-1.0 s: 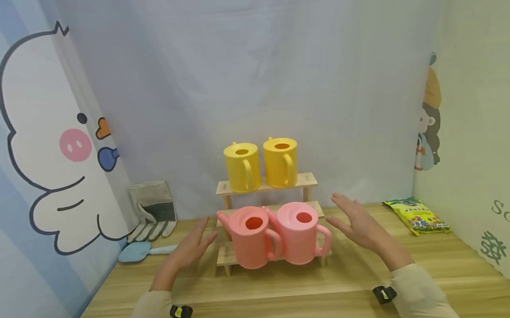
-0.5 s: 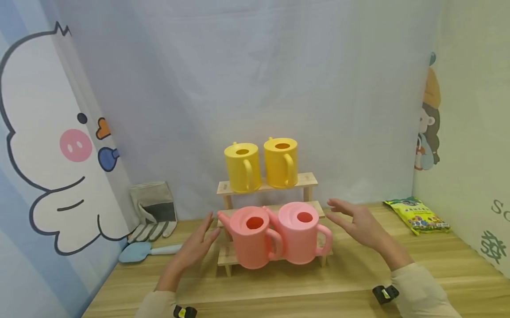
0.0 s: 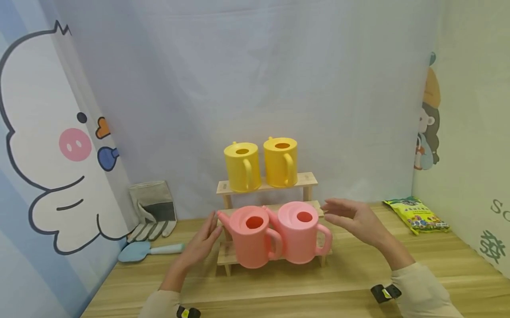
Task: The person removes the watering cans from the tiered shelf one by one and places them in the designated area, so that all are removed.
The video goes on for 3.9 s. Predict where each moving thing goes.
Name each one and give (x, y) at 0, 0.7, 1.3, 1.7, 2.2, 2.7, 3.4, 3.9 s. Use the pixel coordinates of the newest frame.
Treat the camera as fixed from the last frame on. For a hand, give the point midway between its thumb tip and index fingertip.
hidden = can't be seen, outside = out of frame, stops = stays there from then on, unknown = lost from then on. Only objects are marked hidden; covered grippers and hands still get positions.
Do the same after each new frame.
light pink watering can: (299, 232) (299, 232) (299, 232) (299, 232) (300, 232) (299, 232) (304, 226) (320, 217)
right hand: (318, 207) (313, 221) (310, 224) (309, 223) (309, 222) (309, 223) (315, 216) (334, 203)

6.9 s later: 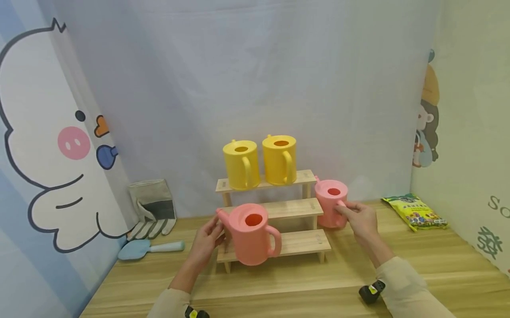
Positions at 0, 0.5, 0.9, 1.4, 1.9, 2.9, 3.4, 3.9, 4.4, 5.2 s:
right hand: (330, 201) (329, 203) (329, 203) (327, 204) (332, 198) (288, 211) (267, 228) (263, 228) (262, 227) (265, 224)

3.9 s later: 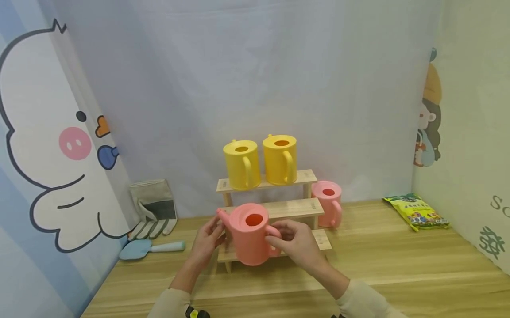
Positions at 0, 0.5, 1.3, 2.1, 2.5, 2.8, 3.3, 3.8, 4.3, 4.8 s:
coral pink watering can: (251, 234) (251, 233) (253, 235) (254, 235) (255, 231) (263, 222) (293, 193) (325, 173) (357, 163) (371, 170)
right hand: (263, 228) (262, 227) (265, 224) (266, 225) (269, 220) (279, 211) (310, 188) (344, 172) (371, 163) (378, 169)

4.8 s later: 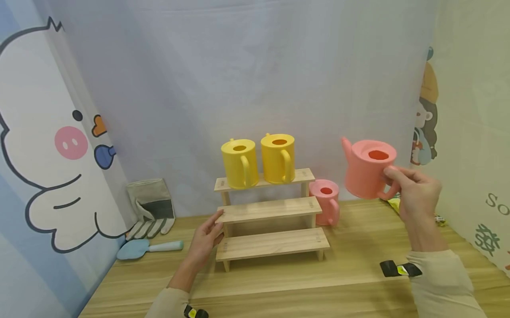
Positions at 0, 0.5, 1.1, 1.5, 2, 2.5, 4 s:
coral pink watering can: (369, 169) (367, 181) (365, 194) (359, 196) (356, 198) (354, 200) (351, 195)
right hand: (376, 167) (371, 179) (367, 190) (360, 193) (355, 195) (354, 195) (362, 188)

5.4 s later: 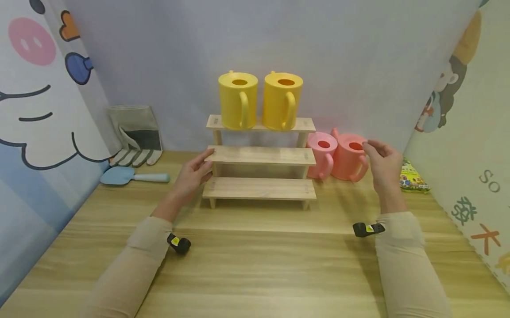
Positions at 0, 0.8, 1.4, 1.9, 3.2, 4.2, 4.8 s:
yellow watering can: (281, 102) (281, 102) (281, 102) (281, 102) (282, 100) (292, 103) (320, 111)
right hand: (356, 142) (340, 138) (298, 124) (284, 108) (287, 99) (298, 105) (329, 115)

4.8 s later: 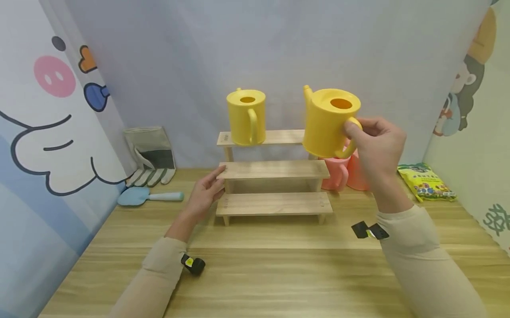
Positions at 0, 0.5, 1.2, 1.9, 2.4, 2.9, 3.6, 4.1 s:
yellow watering can: (330, 124) (358, 146) (363, 178) (358, 192) (354, 196) (352, 203) (352, 200) (354, 197)
right hand: (340, 125) (365, 151) (373, 184) (365, 196) (361, 199) (357, 205) (358, 204) (363, 189)

